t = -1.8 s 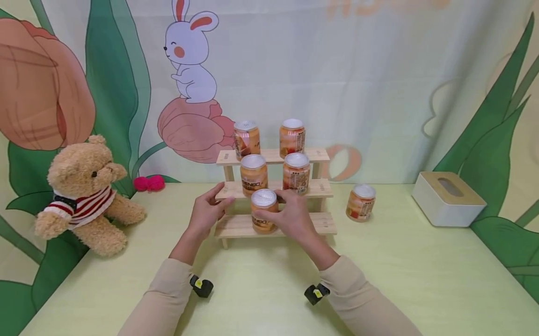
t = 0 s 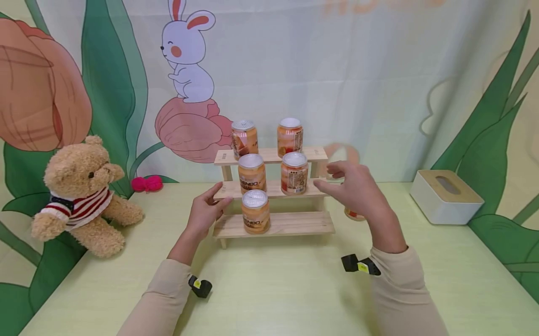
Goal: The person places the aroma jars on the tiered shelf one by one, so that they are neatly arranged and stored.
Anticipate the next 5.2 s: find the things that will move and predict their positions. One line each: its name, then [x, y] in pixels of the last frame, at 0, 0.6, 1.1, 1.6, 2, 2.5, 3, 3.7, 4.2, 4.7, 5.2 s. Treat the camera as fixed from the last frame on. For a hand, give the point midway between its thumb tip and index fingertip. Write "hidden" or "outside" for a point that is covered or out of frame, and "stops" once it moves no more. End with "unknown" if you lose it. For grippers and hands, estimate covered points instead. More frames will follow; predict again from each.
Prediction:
orange aroma jar: [355, 210] [355, 210] [359, 202] [359, 201] [359, 201] [361, 192] [362, 187] [342, 194] [311, 203] [309, 206] [295, 211]
right hand: [316, 176] [352, 179] [351, 185] [350, 188] [349, 189] [353, 181] [354, 177] [335, 183] [306, 194] [305, 198] [292, 204]

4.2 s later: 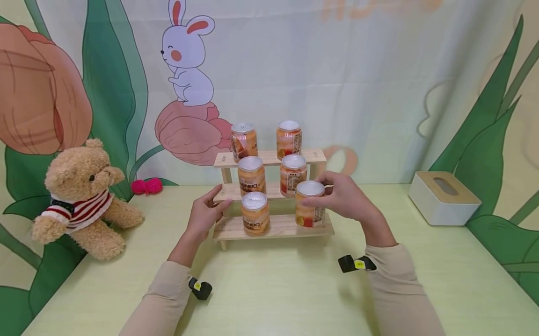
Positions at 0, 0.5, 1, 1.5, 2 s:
orange aroma jar: [310, 204] [309, 207] [295, 212] [288, 214] [287, 214]
right hand: [306, 195] [304, 199] [291, 206] [284, 208] [284, 209]

